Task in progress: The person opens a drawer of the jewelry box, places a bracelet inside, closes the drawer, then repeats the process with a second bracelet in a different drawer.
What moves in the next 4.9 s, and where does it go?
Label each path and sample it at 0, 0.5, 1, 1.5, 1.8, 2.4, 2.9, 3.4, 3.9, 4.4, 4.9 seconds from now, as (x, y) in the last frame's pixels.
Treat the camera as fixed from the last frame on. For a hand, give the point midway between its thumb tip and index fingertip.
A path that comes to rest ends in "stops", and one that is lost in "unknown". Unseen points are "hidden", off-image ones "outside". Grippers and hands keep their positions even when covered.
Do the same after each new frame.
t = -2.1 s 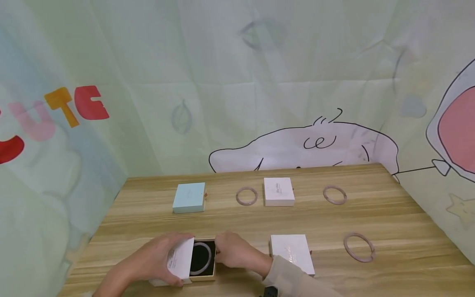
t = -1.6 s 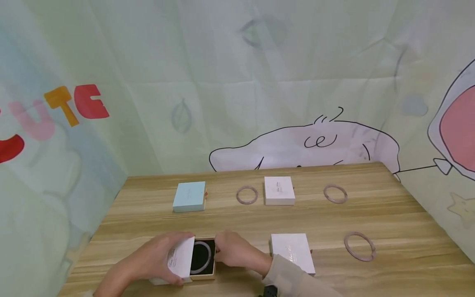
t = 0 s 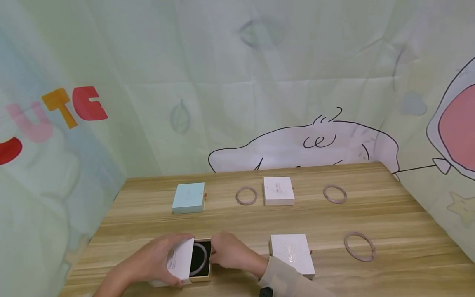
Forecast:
right hand: (208, 256) (208, 256) (207, 257) (205, 257) (204, 257) (201, 258) (200, 258) (198, 258) (196, 259) stops

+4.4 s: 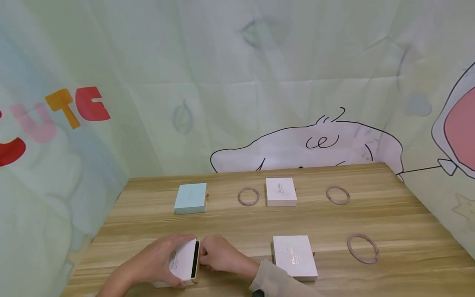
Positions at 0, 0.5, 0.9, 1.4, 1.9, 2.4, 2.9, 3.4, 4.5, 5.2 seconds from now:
left hand: (185, 258) (184, 259) (184, 258) (183, 258) (184, 258) (183, 259) (184, 247) (182, 231) (175, 202) (180, 193)
right hand: (195, 260) (195, 260) (193, 260) (192, 260) (191, 261) (192, 260) (192, 249) (195, 232) (204, 204) (203, 194)

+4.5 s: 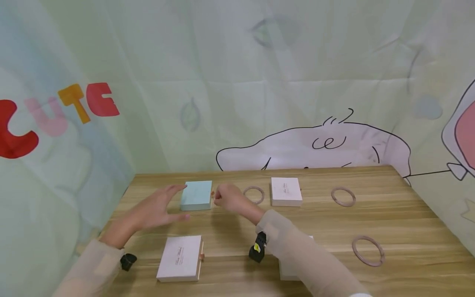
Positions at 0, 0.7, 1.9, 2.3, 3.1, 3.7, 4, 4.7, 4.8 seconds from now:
left hand: (181, 199) (186, 190) (194, 188) (197, 190) (201, 193) stops
right hand: (210, 201) (208, 191) (207, 194) stops

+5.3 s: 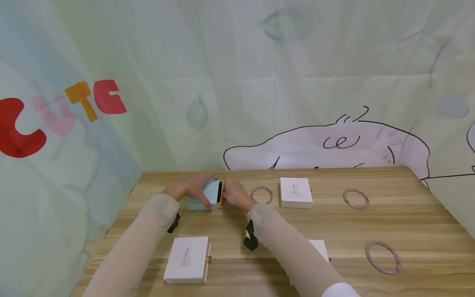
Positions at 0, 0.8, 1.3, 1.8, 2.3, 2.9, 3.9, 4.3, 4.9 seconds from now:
right hand: (216, 194) (217, 194) (218, 193) (219, 192) (221, 193) (223, 194) (228, 194) stops

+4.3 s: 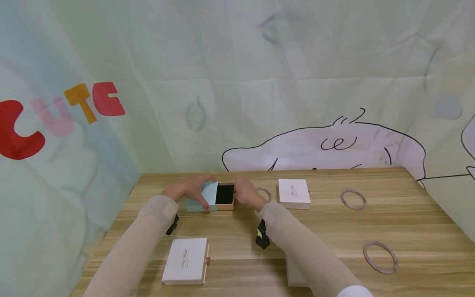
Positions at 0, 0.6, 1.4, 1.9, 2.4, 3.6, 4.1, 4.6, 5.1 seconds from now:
right hand: (227, 194) (229, 194) (231, 193) (232, 192) (234, 193) (237, 194) (234, 194) (235, 192) (238, 192)

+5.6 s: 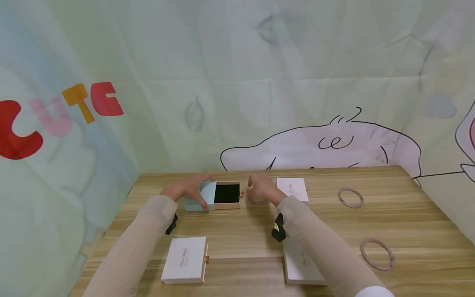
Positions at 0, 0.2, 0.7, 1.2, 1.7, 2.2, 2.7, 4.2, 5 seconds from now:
mauve bangle bracelet: (258, 196) (258, 196) (258, 196) (257, 197) (257, 196) (256, 194) (254, 190) (233, 188) (227, 189)
right hand: (240, 190) (241, 192) (242, 194) (242, 195) (243, 195) (241, 190) (238, 188) (219, 187) (214, 189)

